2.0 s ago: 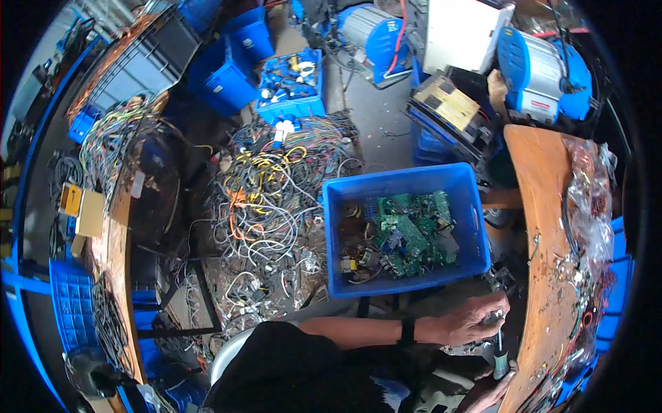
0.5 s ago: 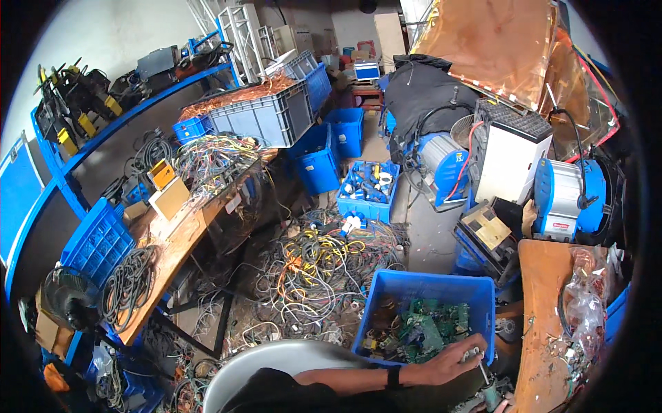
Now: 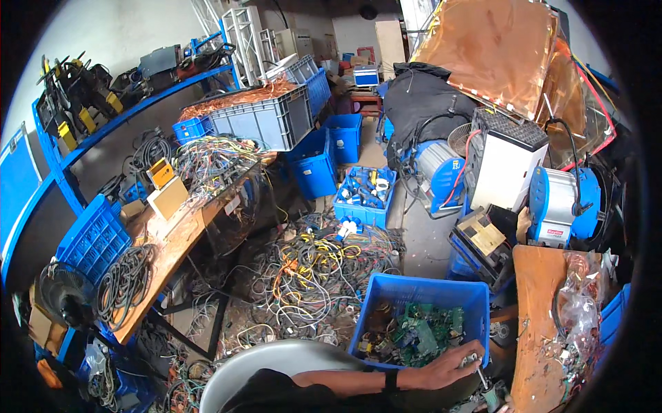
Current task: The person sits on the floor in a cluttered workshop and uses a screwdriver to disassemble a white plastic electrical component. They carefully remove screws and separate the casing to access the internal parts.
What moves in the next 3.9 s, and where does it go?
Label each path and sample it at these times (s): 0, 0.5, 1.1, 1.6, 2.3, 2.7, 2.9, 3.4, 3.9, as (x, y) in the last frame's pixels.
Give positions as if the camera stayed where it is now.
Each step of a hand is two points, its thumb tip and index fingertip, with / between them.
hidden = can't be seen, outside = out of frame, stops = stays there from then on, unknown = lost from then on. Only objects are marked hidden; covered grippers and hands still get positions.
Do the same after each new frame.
white plastic plug insert with metal pins: (471, 360) (477, 365) (491, 385) outside outside outside outside outside outside
green-handled screwdriver: (488, 392) (492, 399) outside outside outside stops
left hand: (477, 364)/(479, 357) (483, 369)/(487, 363) (495, 393)/(500, 388) outside outside outside outside outside outside
right hand: (499, 409)/(507, 400) outside/(511, 408) outside unknown

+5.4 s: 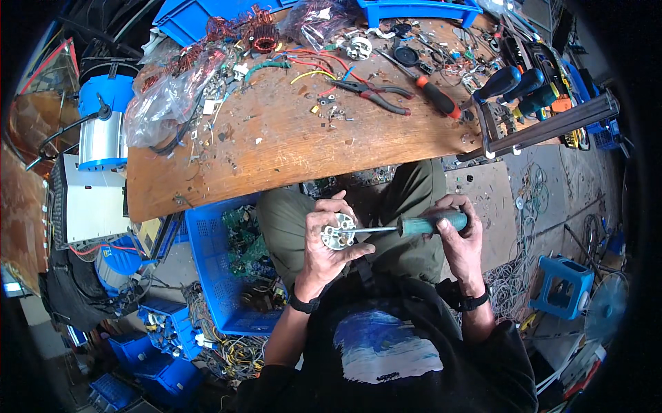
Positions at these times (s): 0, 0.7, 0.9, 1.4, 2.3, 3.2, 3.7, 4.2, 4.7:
left hand: (376, 252)/(340, 219) (371, 246)/(336, 218) (373, 248)/(338, 216) (375, 245)/(340, 217) (371, 243)/(336, 213) (372, 250)/(326, 220) (372, 251)/(325, 226) stops
right hand: (440, 218)/(440, 206) (429, 231)/(442, 197) (428, 230)/(443, 192) (430, 227)/(443, 193) (449, 216)/(448, 196) (437, 225)/(442, 206) (434, 222)/(436, 210) (438, 225)/(446, 212) (432, 224)/(432, 214)

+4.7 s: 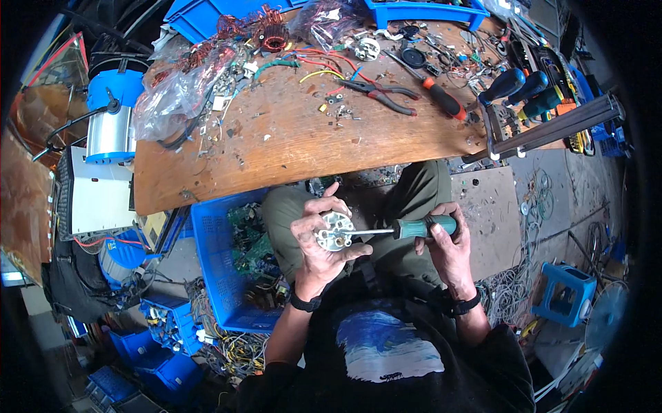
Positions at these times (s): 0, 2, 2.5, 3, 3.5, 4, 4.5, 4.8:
white plastic plug insert with metal pins: (335, 231) (346, 225) (347, 224) (346, 222) (347, 222) (348, 223) (343, 222) (337, 218)
green-handled screwdriver: (398, 229) (398, 227) (404, 224) (400, 223) (401, 223) (403, 223) (401, 224) (421, 214)
left hand: (377, 252)/(327, 221) (383, 239)/(344, 214) (382, 238)/(345, 214) (382, 236)/(347, 209) (383, 236)/(347, 210) (383, 236)/(346, 211) (378, 236)/(339, 210) (365, 226)/(340, 208)
right hand: (435, 224)/(436, 214) (424, 222)/(427, 207) (433, 216)/(432, 202) (429, 222)/(430, 203) (431, 220)/(432, 203) (433, 226)/(435, 205) (435, 226)/(432, 210) (453, 215)/(445, 206)

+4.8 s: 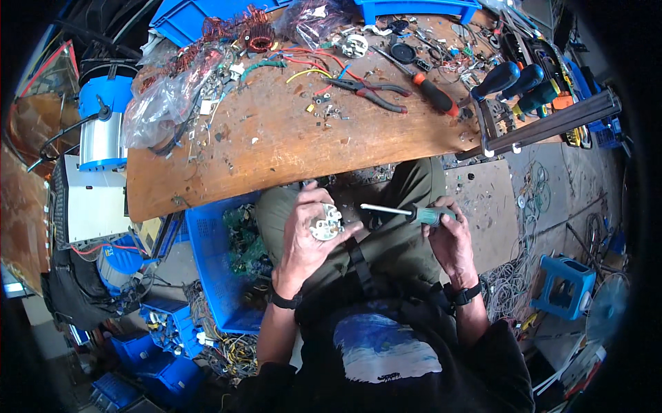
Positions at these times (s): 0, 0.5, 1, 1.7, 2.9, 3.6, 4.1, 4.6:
white plastic plug insert with metal pins: (327, 222) (338, 231) (349, 239) (370, 226) (361, 220) (359, 217) (366, 220) (361, 212)
green-handled screwdriver: (414, 214) (418, 206) (414, 222) (402, 235) (413, 232) (406, 231) (421, 220) (420, 217)
left hand: (357, 228)/(328, 212) (355, 233)/(335, 209) (384, 251)/(348, 223) (364, 239)/(363, 216) (351, 230)/(345, 206) (355, 223)/(353, 193) (349, 221)/(358, 196) (364, 226)/(355, 194)
right hand: (447, 214)/(439, 204) (452, 213)/(449, 209) (411, 221)/(408, 212) (378, 246)/(378, 223) (382, 224)/(387, 211) (378, 228)/(382, 220) (393, 213)/(397, 213) (394, 206)/(398, 205)

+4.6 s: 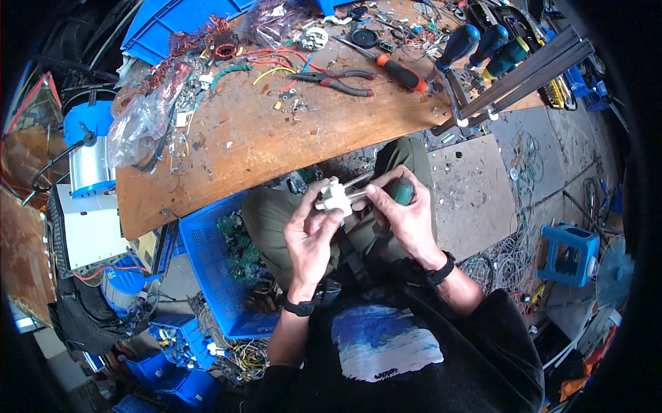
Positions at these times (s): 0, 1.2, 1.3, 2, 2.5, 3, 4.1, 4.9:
white plastic plug insert with metal pins: (337, 198) (373, 210) (374, 210) (386, 209) (371, 204) (366, 217) (354, 218) (287, 229)
green-handled screwdriver: (398, 196) (381, 240) (382, 241) (383, 244) (385, 240) (388, 226) (400, 204) (370, 202)
left hand: (341, 212)/(330, 181) (380, 221)/(364, 184) (381, 221)/(365, 184) (384, 222)/(378, 186) (379, 219)/(363, 180) (370, 233)/(363, 195) (372, 233)/(354, 194) (271, 222)/(288, 211)
right hand: (370, 188)/(374, 187) (381, 194)/(364, 188) (381, 194)/(363, 187) (386, 192)/(370, 190) (384, 191)/(368, 185) (385, 189)/(379, 186) (373, 206)/(375, 204) (375, 170)/(362, 172)

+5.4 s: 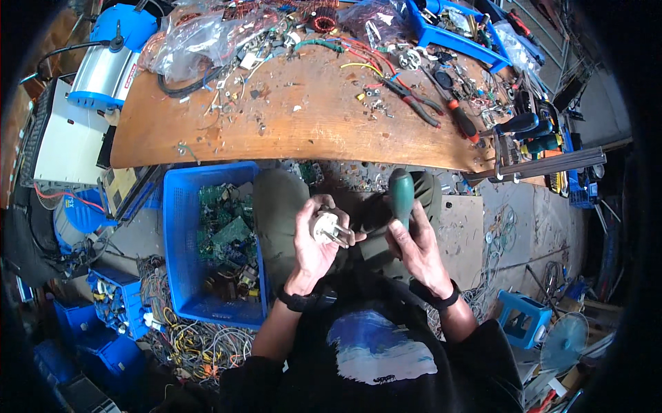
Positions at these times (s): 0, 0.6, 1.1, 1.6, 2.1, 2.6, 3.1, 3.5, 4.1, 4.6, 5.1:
white plastic plug insert with metal pins: (326, 227) (344, 220) (338, 215) (357, 211) (342, 210) (354, 206) (357, 210) (373, 218) (387, 226) (393, 213) (393, 216)
green-handled screwdriver: (401, 212) (412, 242) (457, 221) (392, 226) (465, 235) (383, 236) (402, 213) (424, 227) (429, 235) stops
left hand: (308, 201)/(332, 203) (334, 194)/(345, 193) (326, 186)/(341, 184) (337, 180)/(352, 179) (332, 183)/(342, 183) (342, 177)/(351, 186) (338, 182)/(354, 176) (391, 223)/(377, 190) (417, 239)/(402, 203) (400, 235)/(388, 203) (394, 240)/(389, 211)
right hand: (387, 225)/(392, 213) (394, 250)/(403, 248) (420, 239)/(429, 243) (403, 242)/(404, 236) (421, 249)/(424, 240) (391, 243)/(400, 237) (375, 234)/(388, 200) (387, 241)/(393, 219) (396, 243)/(398, 222) (399, 239)/(406, 232) (400, 232)/(407, 221)

